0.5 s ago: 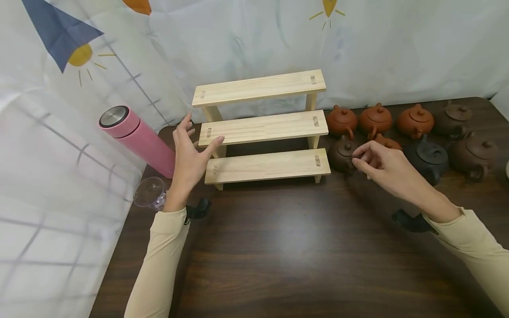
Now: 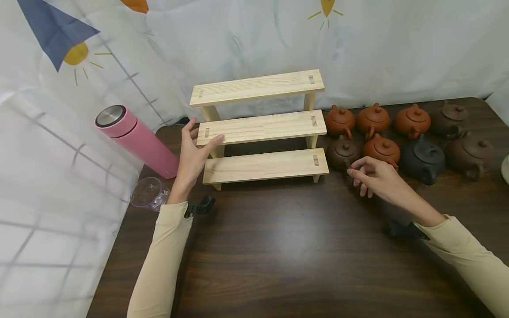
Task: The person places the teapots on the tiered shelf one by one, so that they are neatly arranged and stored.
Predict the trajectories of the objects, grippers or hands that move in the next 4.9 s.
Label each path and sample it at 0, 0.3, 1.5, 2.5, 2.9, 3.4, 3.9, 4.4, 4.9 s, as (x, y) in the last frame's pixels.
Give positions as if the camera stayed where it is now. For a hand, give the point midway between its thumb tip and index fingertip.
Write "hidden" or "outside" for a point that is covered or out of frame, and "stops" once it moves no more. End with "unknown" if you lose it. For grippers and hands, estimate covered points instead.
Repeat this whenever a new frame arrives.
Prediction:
small dark brown teapot: (343, 154) (343, 154) (343, 153) (371, 126) (324, 115) (247, 104) (225, 88) (213, 82) (213, 80)
right hand: (344, 170) (338, 170) (336, 169) (380, 148) (338, 134) (256, 119) (226, 100) (210, 93) (205, 88)

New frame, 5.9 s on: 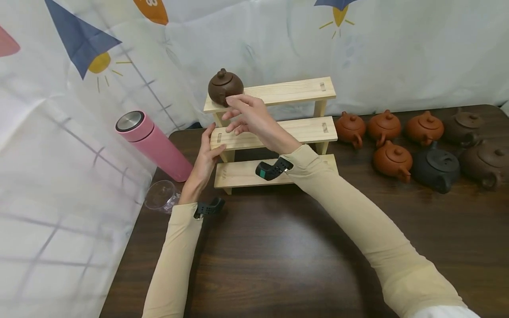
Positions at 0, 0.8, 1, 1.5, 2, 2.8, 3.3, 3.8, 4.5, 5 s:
round orange clay teapot: (393, 160) (393, 160) (393, 160) (393, 160) (393, 160) (396, 157) (394, 157) (394, 158) (351, 128) (288, 88)
right hand: (216, 99) (287, 183) (323, 187) (399, 172) (399, 175) (395, 174) (394, 174) (398, 175) (365, 143) (295, 101)

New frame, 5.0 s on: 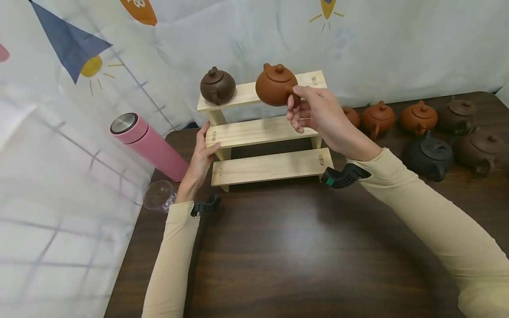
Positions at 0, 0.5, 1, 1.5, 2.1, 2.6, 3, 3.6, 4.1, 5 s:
round orange clay teapot: (276, 85) (260, 76) (257, 79) stops
right hand: (285, 97) (260, 84) (253, 87) (241, 89) (253, 89) (289, 128) (348, 155) (443, 159) (441, 173) (433, 179)

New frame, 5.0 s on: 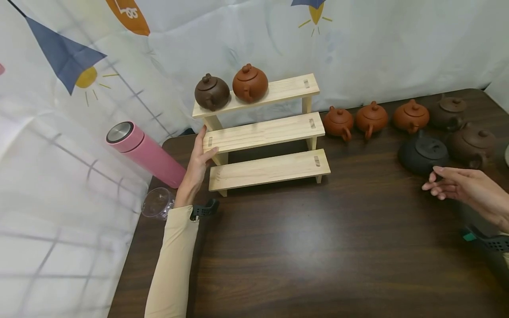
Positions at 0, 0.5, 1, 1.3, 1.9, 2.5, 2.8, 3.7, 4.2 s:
black teapot: (423, 154) (426, 138) (367, 81) (325, 71) (296, 75) (292, 76) stops
right hand: (427, 176) (434, 161) (382, 106) (335, 91) (300, 90) (290, 88) (288, 88) (305, 99) (348, 116)

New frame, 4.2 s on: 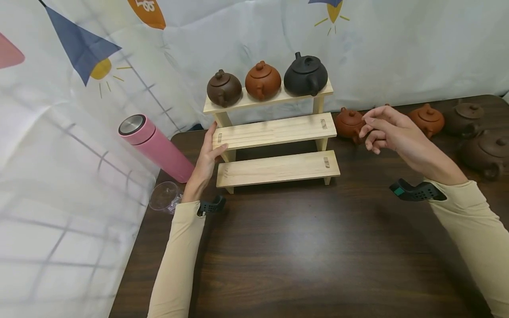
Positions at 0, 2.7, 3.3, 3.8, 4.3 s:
large brown teapot: (485, 154) (485, 154) (488, 149) (490, 140) (410, 113)
right hand: (362, 117) (451, 161) (453, 161) (462, 159) (399, 149)

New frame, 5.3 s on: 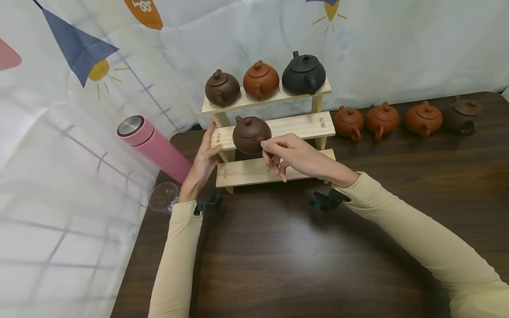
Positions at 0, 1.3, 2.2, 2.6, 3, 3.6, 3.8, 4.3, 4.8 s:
large brown teapot: (251, 135) (235, 130) stops
right hand: (258, 155) (225, 154) (226, 151) (272, 138) (346, 120) (364, 133) (358, 137) (344, 141) (340, 134)

